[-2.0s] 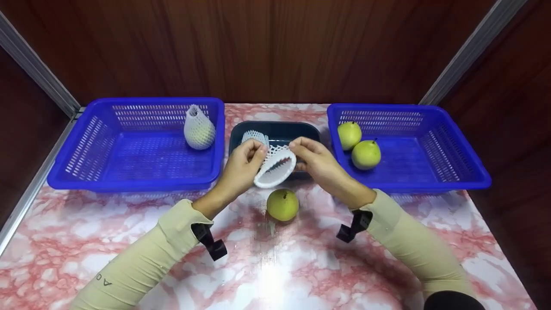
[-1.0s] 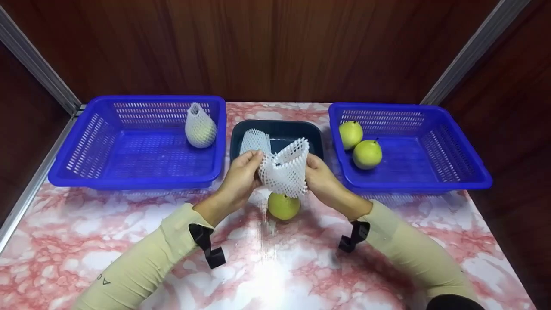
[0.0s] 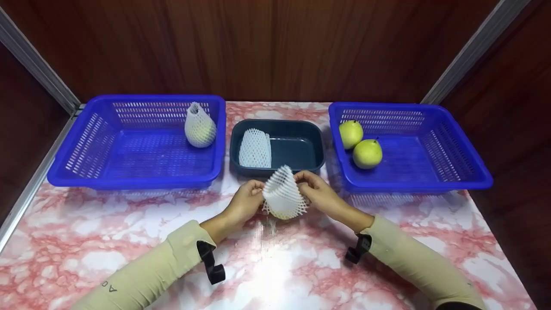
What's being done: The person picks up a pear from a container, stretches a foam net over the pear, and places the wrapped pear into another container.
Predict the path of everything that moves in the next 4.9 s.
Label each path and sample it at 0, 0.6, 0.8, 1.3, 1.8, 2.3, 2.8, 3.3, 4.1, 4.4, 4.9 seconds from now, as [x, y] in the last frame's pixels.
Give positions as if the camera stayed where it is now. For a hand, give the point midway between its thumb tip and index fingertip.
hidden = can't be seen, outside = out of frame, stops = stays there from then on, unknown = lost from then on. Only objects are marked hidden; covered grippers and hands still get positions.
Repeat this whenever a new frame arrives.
white foam net sleeve: [284, 194] [286, 192] [286, 193] [283, 194] [286, 198] [286, 200] [285, 200] [283, 203] [282, 208] stops
left hand: [273, 187] [276, 186] [275, 187] [282, 200] [282, 202] [281, 202] [279, 200] [279, 204] stops
right hand: [298, 183] [297, 185] [298, 185] [297, 199] [295, 201] [295, 201] [292, 201] stops

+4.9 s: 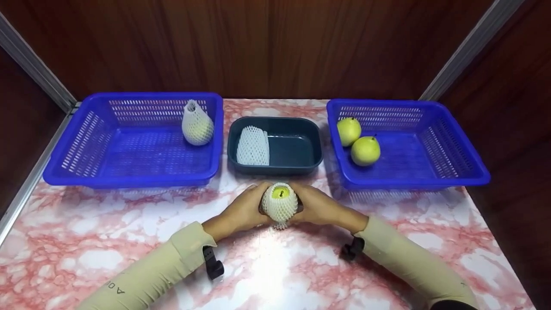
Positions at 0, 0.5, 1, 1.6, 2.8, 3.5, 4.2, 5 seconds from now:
white foam net sleeve: [280, 206] [277, 199] [283, 182] [281, 178] [286, 170] stops
yellow-green pear: [280, 203] [277, 199] [283, 183] [281, 179] [286, 171] stops
left hand: [281, 202] [279, 197] [283, 183] [281, 178] [275, 168] [275, 169] [276, 171] [280, 172]
right hand: [288, 202] [287, 197] [294, 184] [295, 182] [305, 167] [306, 168] [303, 168] [298, 172]

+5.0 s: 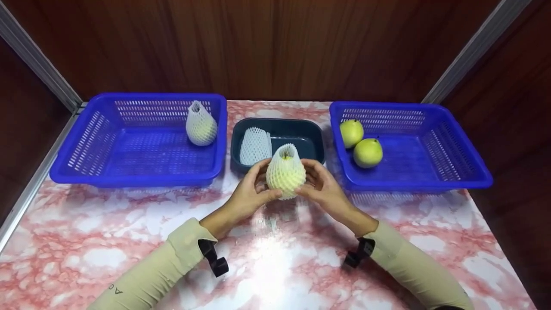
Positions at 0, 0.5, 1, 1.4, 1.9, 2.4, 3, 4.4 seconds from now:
white foam net sleeve: [286, 172] [283, 175] [275, 173] [256, 161] [200, 128] [159, 105] [147, 99] [164, 125]
yellow-green pear: [286, 175] [283, 177] [275, 176] [257, 165] [201, 132] [161, 108] [149, 100] [164, 128]
left hand: [283, 173] [285, 175] [277, 172] [256, 161] [205, 129] [164, 105] [152, 97] [165, 125]
right hand: [301, 172] [298, 175] [296, 168] [290, 160] [261, 164] [230, 171] [220, 174] [219, 175]

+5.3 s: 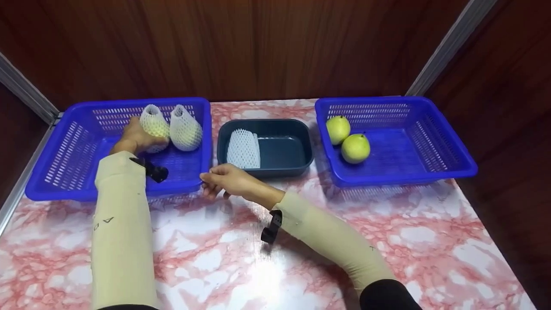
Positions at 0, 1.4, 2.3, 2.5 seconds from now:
left hand: [159, 129] [139, 102] [148, 96] unknown
right hand: [207, 180] [207, 180] [249, 164] unknown

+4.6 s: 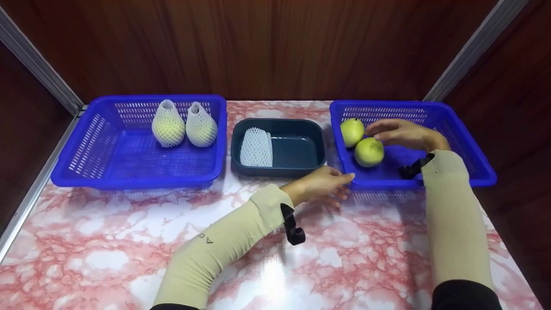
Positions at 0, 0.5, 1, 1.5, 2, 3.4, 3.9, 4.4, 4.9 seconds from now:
yellow-green pear: [369, 152] [369, 152] [368, 152] [370, 157] [374, 152] [377, 132] [364, 140] [333, 162] [306, 176]
left hand: [356, 178] [359, 178] [359, 178] [358, 178] [359, 178] [345, 172] [305, 158] [283, 168] [299, 177]
right hand: [374, 133] [368, 145] [367, 149] [367, 154] [368, 149] [371, 126] [358, 133] [328, 154] [302, 166]

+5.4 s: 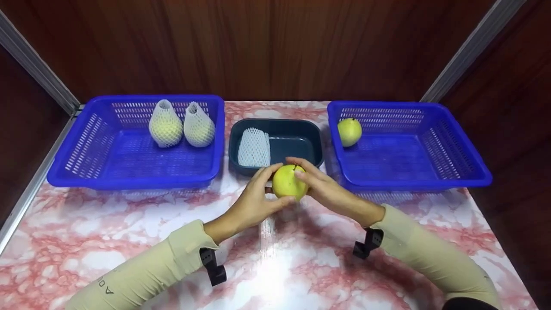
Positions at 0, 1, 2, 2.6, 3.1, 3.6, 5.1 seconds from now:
yellow-green pear: [290, 183] [280, 197] [279, 201] stops
left hand: [293, 177] [284, 194] [284, 200] [285, 198] [269, 179] [253, 171] [251, 167]
right hand: [294, 164] [288, 189] [287, 198] [287, 199] [293, 187] [295, 168] [271, 155]

